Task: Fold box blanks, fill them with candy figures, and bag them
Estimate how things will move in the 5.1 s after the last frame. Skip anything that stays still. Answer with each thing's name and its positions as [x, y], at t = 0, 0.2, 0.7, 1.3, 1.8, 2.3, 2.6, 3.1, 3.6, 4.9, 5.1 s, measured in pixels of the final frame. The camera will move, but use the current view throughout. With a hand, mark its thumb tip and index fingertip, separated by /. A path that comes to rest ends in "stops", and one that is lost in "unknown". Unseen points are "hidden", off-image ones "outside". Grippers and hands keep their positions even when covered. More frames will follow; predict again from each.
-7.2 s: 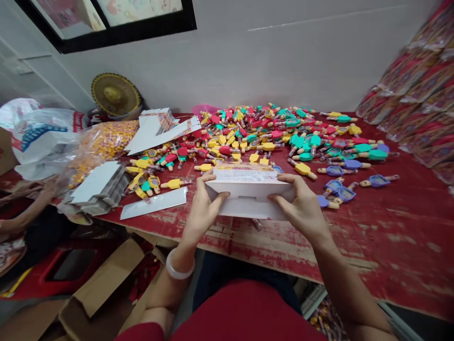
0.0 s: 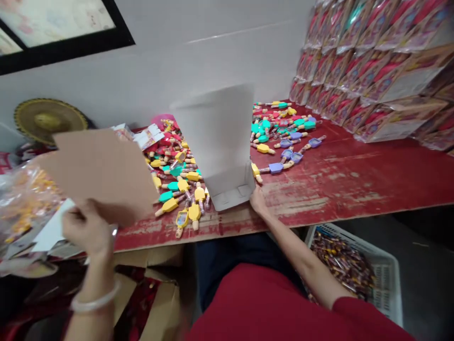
white printed display box: [221, 152] [229, 153] [236, 139] [236, 139] [236, 139] [236, 139] [237, 145] [220, 181] [213, 165] [217, 152] [214, 146]
brown and white cardboard insert: [103, 175] [195, 211] [237, 202] [250, 214] [242, 186] [245, 194] [242, 198] [237, 202] [235, 204] [238, 194] [237, 193]
purple candy figure: [275, 168] [275, 168] [275, 168] [275, 168] [275, 168] [275, 168] [276, 166] [276, 164] [300, 179] stops
purple candy figure: [295, 136] [295, 136] [295, 136] [295, 136] [295, 136] [295, 136] [295, 136] [295, 136] [295, 136] [309, 148] [316, 151]
purple candy figure: [285, 144] [285, 144] [285, 144] [285, 144] [285, 144] [285, 144] [285, 144] [285, 144] [285, 144] [296, 163] [300, 168]
left hand: [89, 200]/[91, 211] [172, 219]/[172, 221] [232, 203]/[226, 204] [237, 209]/[235, 210] [228, 193]/[223, 188] [222, 190]/[218, 195] [225, 188]/[220, 184] [231, 193]/[232, 195] [235, 204]/[233, 195] [239, 190]/[233, 187] [239, 190]/[235, 185]
right hand: [257, 194]/[256, 186] [261, 194]/[259, 187] [251, 191]/[246, 193] [260, 187]/[267, 179] [269, 174]/[267, 178] [266, 182]/[273, 184] [259, 182]/[262, 179] [267, 169]/[266, 164] [250, 153]/[249, 152] [300, 151]/[304, 149] [298, 158]/[301, 155]

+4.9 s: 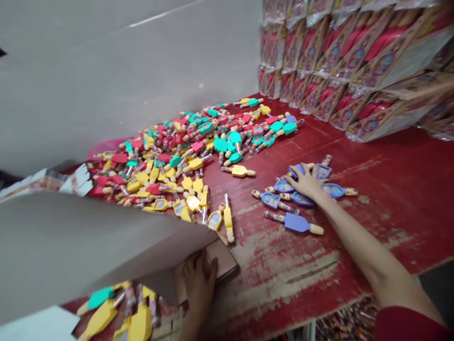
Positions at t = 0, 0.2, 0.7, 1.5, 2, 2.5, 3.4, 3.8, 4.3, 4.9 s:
white printed display box: [142, 251] [129, 243] [147, 235] [159, 215] outside outside [48, 322] [30, 329] [9, 332] [10, 333]
brown and white cardboard insert: [211, 267] [209, 266] [214, 260] [218, 257] [186, 300] outside [184, 298] [179, 309] [171, 317] [189, 289]
yellow candy figure: [228, 220] [228, 220] [261, 232] [166, 281] [155, 280] outside [151, 294] [151, 298] [150, 293] [153, 289]
yellow candy figure: [214, 222] [214, 222] [214, 222] [214, 222] [214, 222] [214, 222] [245, 208] [175, 306] [172, 295] [169, 295]
purple candy figure: [298, 171] [310, 183] [308, 187] stops
purple candy figure: [284, 186] [289, 200] hidden hidden hidden hidden hidden hidden hidden hidden
left hand: [211, 261]/[203, 251] [211, 262]/[205, 250] [225, 265]/[210, 247] [229, 272]/[225, 252] [142, 298]/[141, 283] outside [141, 279]/[147, 286] [142, 282]/[147, 283] [143, 283]/[147, 282] [136, 290]/[143, 283]
right hand: [286, 174]/[290, 167] [285, 190]/[288, 181] [275, 232]/[270, 219] [169, 284]/[182, 277] [169, 275]/[174, 273] [241, 230]/[241, 222] [253, 206]/[256, 195] [171, 291]/[170, 281] [163, 281]/[167, 269] [149, 292]/[153, 267]

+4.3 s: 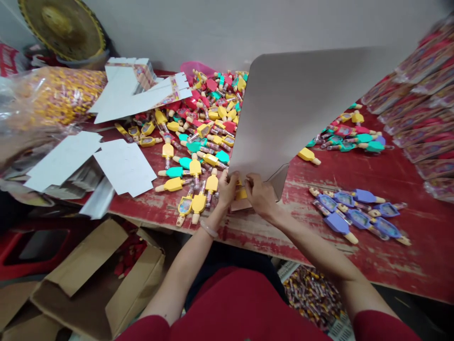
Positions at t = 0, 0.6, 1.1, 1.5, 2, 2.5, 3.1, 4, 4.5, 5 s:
white printed display box: [280, 128] [269, 131] [244, 149] [252, 146] [261, 142] [277, 132] [277, 133] [255, 148] [257, 142] [259, 141]
brown and white cardboard insert: [245, 201] [265, 193] [254, 194] [255, 194] [256, 194] [258, 193] [260, 194] [252, 199] [250, 203] [247, 203]
yellow candy figure: [306, 154] [306, 154] [306, 154] [306, 154] [295, 192] [267, 214] [237, 195] [234, 205] stops
green candy figure: hidden hidden hidden [294, 139] [280, 170] hidden hidden [287, 191] [248, 188] [240, 185]
right hand: [247, 181]/[245, 177] [240, 180]/[241, 169] [309, 127]/[321, 125] [282, 146]/[284, 142] [307, 191]/[294, 185] [283, 220]/[273, 208] [237, 199]/[235, 185] [285, 188]/[283, 182] [260, 193]/[253, 187] [252, 186]/[246, 183]

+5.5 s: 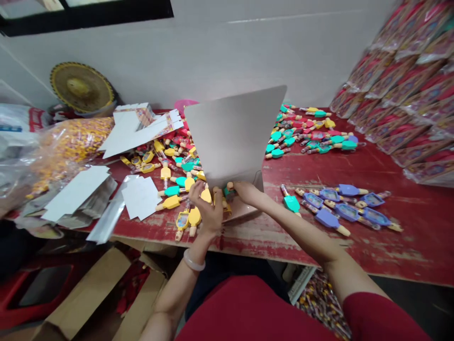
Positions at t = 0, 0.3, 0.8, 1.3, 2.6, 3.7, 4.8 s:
white printed display box: [231, 153] [231, 152] [235, 154] [235, 151] hidden [238, 148] [236, 155]
green candy figure: [292, 203] [292, 203] [299, 206] [240, 207] hidden [233, 197] hidden
green candy figure: hidden hidden hidden hidden [268, 151] [263, 212] [230, 204]
left hand: [220, 188]/[210, 179] [233, 185]/[236, 185] [228, 189]/[232, 187] [223, 205]/[225, 195] unknown
right hand: [237, 190]/[232, 190] [251, 192]/[248, 183] [305, 212]/[301, 207] [241, 207]/[244, 207] [269, 137]/[277, 134] [272, 213]/[271, 206] [226, 198]/[236, 190]

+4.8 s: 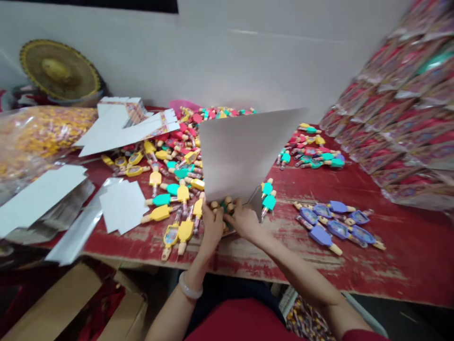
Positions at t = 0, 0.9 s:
white printed display box: [238, 168] [274, 191]
green candy figure: [229, 220] [250, 234]
right hand: [225, 213]/[235, 205] [271, 220]/[271, 213]

